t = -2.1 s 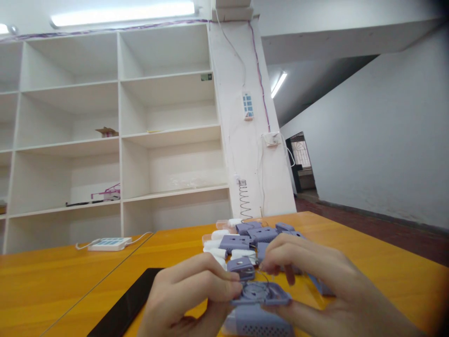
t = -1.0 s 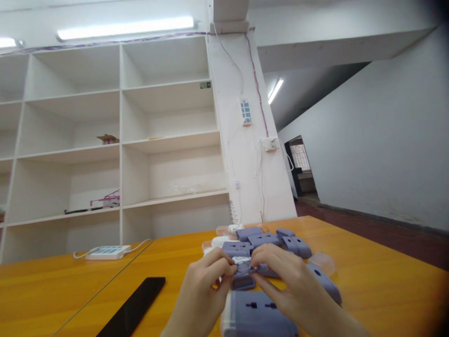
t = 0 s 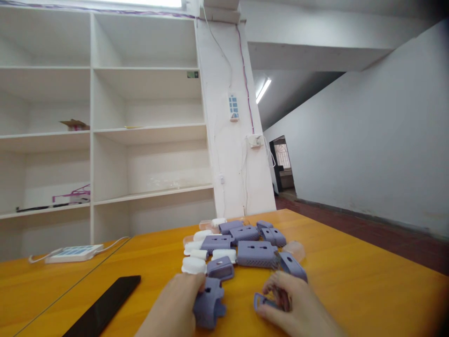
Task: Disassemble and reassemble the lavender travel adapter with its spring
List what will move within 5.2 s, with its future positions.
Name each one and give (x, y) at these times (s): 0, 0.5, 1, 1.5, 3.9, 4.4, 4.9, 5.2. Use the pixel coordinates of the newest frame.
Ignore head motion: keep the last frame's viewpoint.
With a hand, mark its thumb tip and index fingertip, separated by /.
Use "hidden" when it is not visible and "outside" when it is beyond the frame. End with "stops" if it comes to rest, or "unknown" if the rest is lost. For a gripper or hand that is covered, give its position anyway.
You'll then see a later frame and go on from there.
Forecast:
lavender perforated body with clear cap: (205, 301) (187, 288) (174, 292) stops
metal spring with lavender plate: (268, 301) (270, 304) (273, 300) (273, 300) (249, 312) (250, 316) (247, 316) (254, 304)
lavender end cap: (293, 267) (293, 267) (292, 270) (292, 263) (249, 243) (247, 248) stops
left hand: (182, 315)/(203, 296) (177, 298)/(189, 284) (260, 302)/(243, 268) (277, 265)/(263, 248) unknown
right hand: (265, 307)/(266, 298) (269, 309)/(262, 277) (283, 251)/(293, 263) (284, 262)/(283, 262) (246, 235)/(247, 247) (246, 239)/(249, 253) (244, 239)/(243, 247) (245, 240)/(244, 248)

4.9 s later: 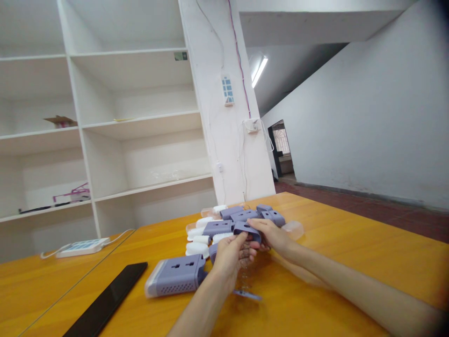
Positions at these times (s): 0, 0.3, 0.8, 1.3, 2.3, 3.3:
lavender perforated body with clear cap: (176, 276) (176, 276) (176, 276) (176, 276) (177, 274) (206, 293)
metal spring with lavender plate: (247, 291) (254, 280) (248, 285) (254, 287) (262, 274) (246, 286)
lavender end cap: (248, 232) (248, 233) (249, 231) (276, 241) (306, 261) (295, 280)
left hand: (249, 231)/(252, 238) (245, 232)/(255, 240) (250, 235)/(258, 249) (251, 243)/(243, 246) (172, 298)/(183, 254) (201, 331)/(207, 268)
right hand: (243, 222)/(242, 230) (244, 223)/(244, 230) (247, 221)/(247, 228) (267, 228)/(272, 234) (320, 284)/(291, 241) (305, 313)/(276, 254)

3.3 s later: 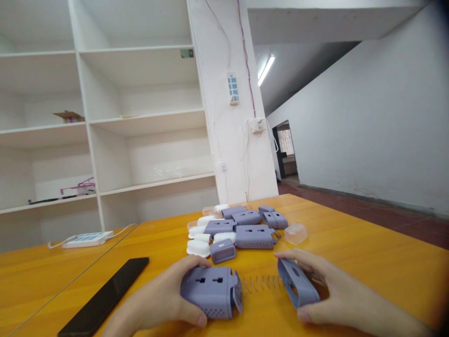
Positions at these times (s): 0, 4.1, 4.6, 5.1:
lavender perforated body with clear cap: (207, 291) outside outside outside
lavender end cap: (297, 284) hidden outside outside
left hand: (202, 329)/(209, 267) outside outside outside

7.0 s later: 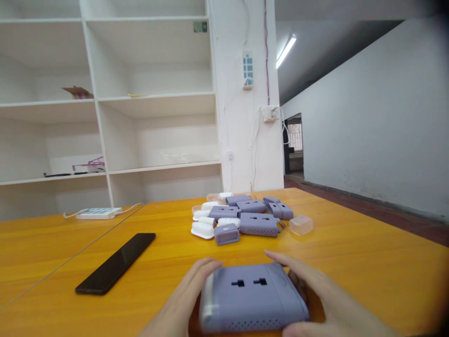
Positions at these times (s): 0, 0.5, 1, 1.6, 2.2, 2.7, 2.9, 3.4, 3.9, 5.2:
lavender perforated body with clear cap: (244, 298) (245, 287) (238, 271) (236, 276) (236, 276) (246, 284) (248, 285) (239, 293) (234, 289) (222, 293)
lavender end cap: (290, 294) (289, 283) (275, 270) (276, 281) (276, 281) (280, 278) (281, 279) (274, 289) (272, 293) hidden
white oval brush head: (202, 229) (202, 229) (202, 229) (200, 235) (208, 224) (243, 250) (244, 253) (239, 262) (235, 265) (219, 272)
left hand: (220, 324)/(222, 265) (211, 269)/(221, 273) unknown
right hand: (292, 333)/(272, 256) (289, 319)/(272, 258) (262, 285)/(253, 256) (256, 307)/(245, 258) (260, 308)/(248, 254) (272, 309)/(260, 233) (273, 311)/(259, 236) (249, 271)/(235, 242) (241, 280)/(236, 254) (213, 274)/(209, 272)

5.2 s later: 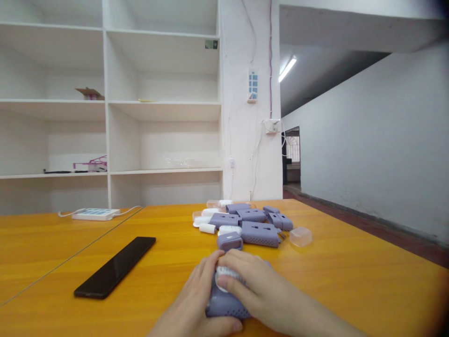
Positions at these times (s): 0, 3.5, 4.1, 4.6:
lavender perforated body with clear cap: (228, 300) (167, 217) stops
white oval brush head: (226, 278) (168, 208) stops
lavender end cap: (230, 242) (230, 242) (224, 241) (220, 245)
lavender perforated body: (260, 234) (260, 234) (251, 230) (268, 264)
left hand: (228, 325)/(221, 253) (234, 222)/(230, 222) (214, 245)/(228, 239) (219, 240)/(217, 245)
right hand: (222, 279)/(217, 277) (269, 279)/(258, 272) (251, 234)/(251, 224) (247, 246)/(260, 238)

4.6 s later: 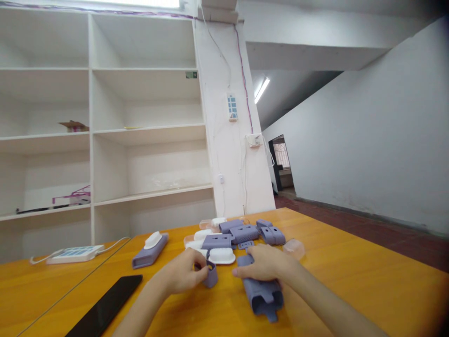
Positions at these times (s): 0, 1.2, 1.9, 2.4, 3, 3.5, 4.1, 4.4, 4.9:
lavender end cap: (210, 274) (195, 283) stops
lavender perforated body: (261, 288) (255, 294) (256, 288) (259, 282) (260, 275) (266, 281) (260, 279) (257, 277) (253, 271)
small white roller: hidden (200, 255) (186, 240) (223, 256) (243, 288) (236, 271) (236, 272) (236, 271) (233, 267)
left hand: (207, 270)/(206, 276) (199, 256)/(202, 249) (189, 242)/(190, 233) (228, 257)/(231, 241) (249, 275)/(251, 267) (242, 274)/(241, 260) (245, 263)/(237, 267) (242, 260)/(236, 267) (239, 256)/(234, 262)
right hand: (235, 273)/(250, 260) (266, 331)/(242, 272) (273, 324)/(247, 261) (288, 302)/(265, 257) (244, 263)/(241, 225) (252, 295)/(247, 228) (254, 305)/(242, 234) (254, 305)/(239, 235) (253, 296)/(235, 240)

